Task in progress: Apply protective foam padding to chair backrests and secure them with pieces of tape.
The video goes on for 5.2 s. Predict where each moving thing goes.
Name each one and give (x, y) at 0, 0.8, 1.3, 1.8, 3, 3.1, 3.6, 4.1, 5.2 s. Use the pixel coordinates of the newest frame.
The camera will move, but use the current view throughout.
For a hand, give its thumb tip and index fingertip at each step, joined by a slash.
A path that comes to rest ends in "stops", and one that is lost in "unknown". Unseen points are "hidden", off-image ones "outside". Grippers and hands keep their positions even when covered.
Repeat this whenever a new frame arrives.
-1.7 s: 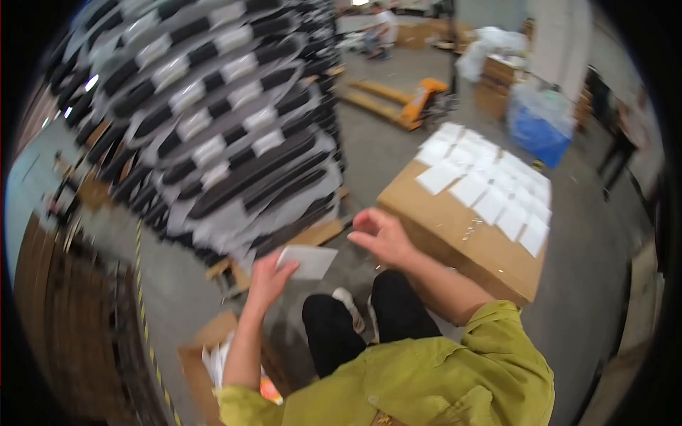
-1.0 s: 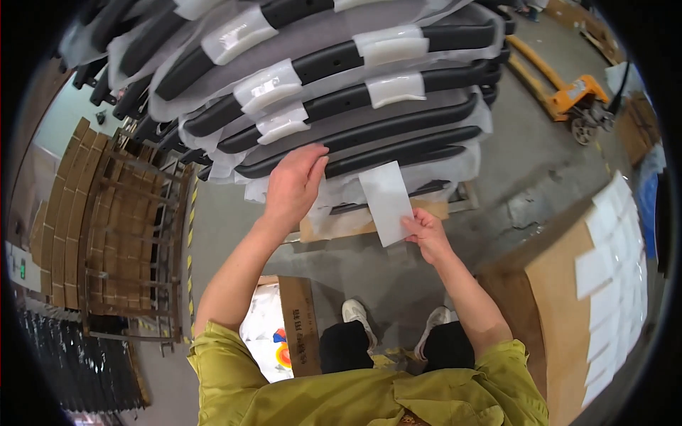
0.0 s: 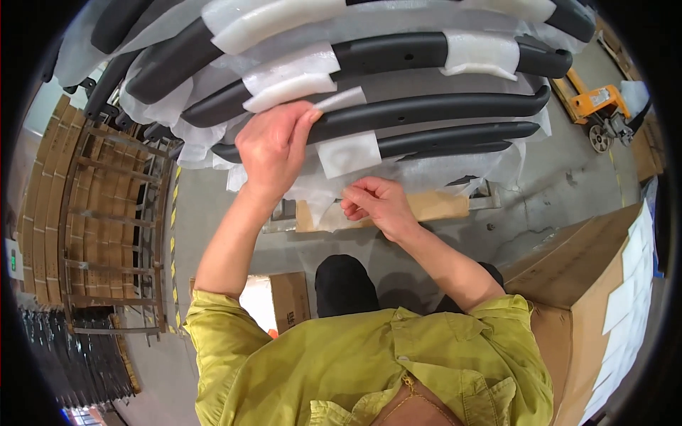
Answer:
white foam sheet: (346, 147) (356, 131) (348, 118) (336, 126) stops
white foam sheet: hidden hidden hidden hidden hidden hidden (452, 157) (443, 136) (478, 98)
left hand: (315, 113)/(308, 112) (336, 143)/(330, 113) (318, 145)/(323, 117) (312, 107)/(306, 98) (292, 109)/(292, 97) (301, 102)/(299, 92) (444, 114)/(444, 95) (455, 78)/(438, 72) (458, 113)/(462, 83)
right hand: (348, 190)/(344, 194) (356, 187)/(347, 191) (333, 122)/(325, 147) (454, 239)/(439, 232) unknown

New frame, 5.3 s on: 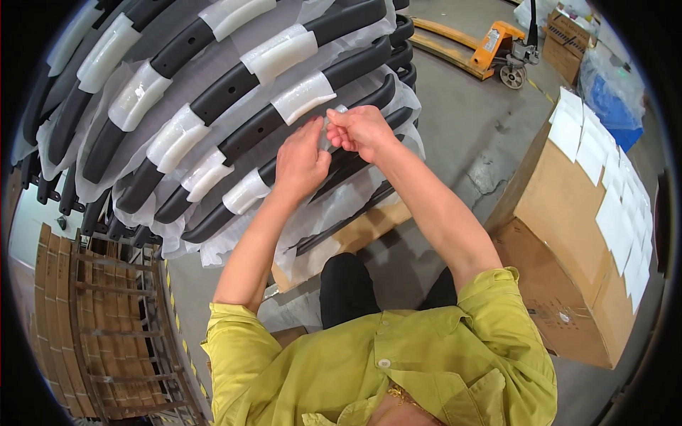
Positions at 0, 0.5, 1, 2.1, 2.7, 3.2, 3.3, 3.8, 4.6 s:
white foam sheet: hidden hidden hidden hidden (396, 222) (332, 244) (322, 245) (283, 227) (272, 214)
left hand: (328, 142)/(317, 116) (318, 111)/(310, 112) (302, 124)/(310, 109) (341, 129)/(335, 105) (384, 225)/(388, 189) (294, 251)/(285, 238) (277, 234)/(270, 220) (264, 198)/(262, 191) (256, 232)/(260, 220)
right hand: (328, 108)/(329, 125) (398, 93)/(405, 100) (639, 204)/(640, 208) unknown

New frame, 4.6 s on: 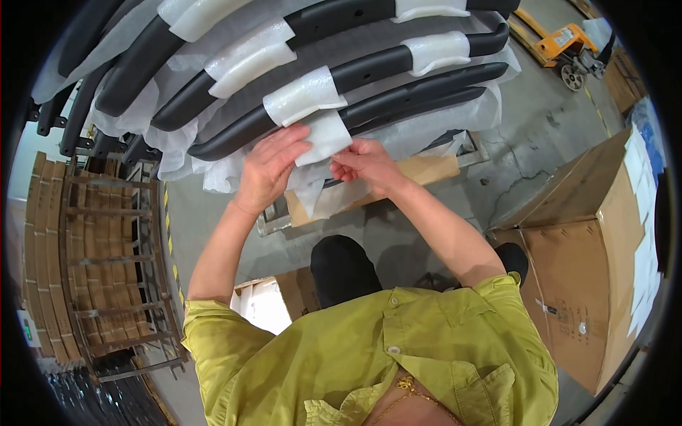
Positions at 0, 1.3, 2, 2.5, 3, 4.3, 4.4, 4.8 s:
white foam sheet: hidden hidden hidden hidden hidden (481, 198) (462, 187) (412, 116)
left hand: (296, 156)/(305, 141) (306, 120)/(293, 115) (284, 117)/(281, 107) (261, 111)/(260, 98) (275, 113)/(265, 128) (476, 196)/(476, 186) (456, 180)/(456, 166) (394, 74)/(378, 67)
right hand: (336, 154)/(334, 161) (409, 179)/(404, 190) (618, 321)/(617, 319) (420, 380)/(421, 379) (586, 343)/(584, 340) (503, 212)/(507, 195) (481, 201)/(478, 189) (429, 120)/(423, 114)

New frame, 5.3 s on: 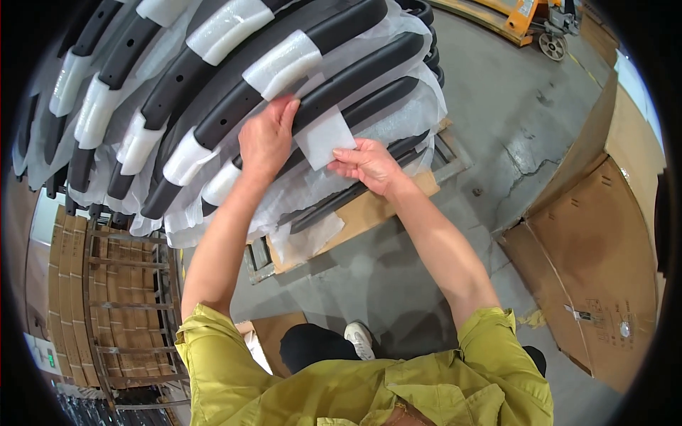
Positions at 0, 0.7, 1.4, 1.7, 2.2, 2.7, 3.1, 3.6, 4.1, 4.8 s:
white foam sheet: (324, 135) (316, 113) (312, 107) stops
white foam sheet: hidden hidden hidden hidden hidden hidden (359, 237) (328, 193) (300, 188) (312, 182)
left hand: (296, 103)/(291, 99) (308, 118)/(297, 96) (326, 106)/(308, 96) (296, 105)/(284, 107) (274, 104)/(267, 100) (293, 156)/(299, 123) (349, 250)/(352, 242) (258, 180)/(248, 165) (261, 174)/(253, 162) (277, 155)/(270, 143)
right hand: (336, 150)/(333, 149) (324, 139)/(326, 149) (370, 127)/(379, 150) unknown

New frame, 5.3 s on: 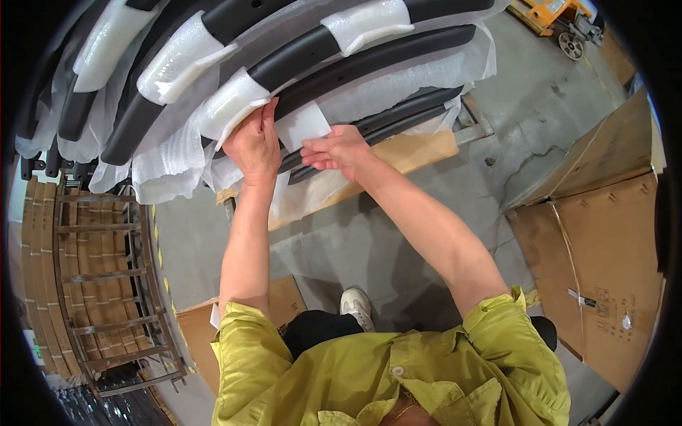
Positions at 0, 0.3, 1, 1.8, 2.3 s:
white foam sheet: (303, 126) (290, 111) (296, 104) (262, 116) (262, 116)
left hand: (274, 99)/(265, 97) (276, 119)/(267, 115) (279, 128)/(267, 104) (256, 106)/(240, 100) (243, 105)/(235, 100)
right hand: (305, 142)/(307, 142) (288, 137)/(293, 144) (286, 110)/(284, 129) (607, 255)/(593, 249) unknown

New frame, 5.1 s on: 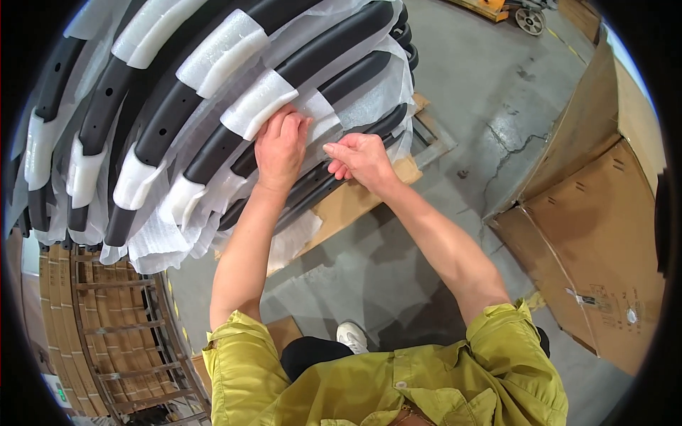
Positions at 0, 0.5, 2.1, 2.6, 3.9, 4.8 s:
white foam sheet: (318, 119) (308, 107) (329, 100) stops
white foam sheet: hidden hidden (633, 205) (324, 236) (276, 203) (260, 194)
left hand: (309, 127)/(301, 110) (309, 122)/(298, 102) (287, 138)/(281, 116) (309, 235)/(305, 225) (250, 191)/(248, 184) (259, 205)/(248, 190)
right hand: (329, 146)/(332, 158) (309, 92)/(307, 111) (614, 208)/(609, 187) (333, 230)/(328, 221) (278, 207)/(277, 204) (256, 201)/(259, 213)

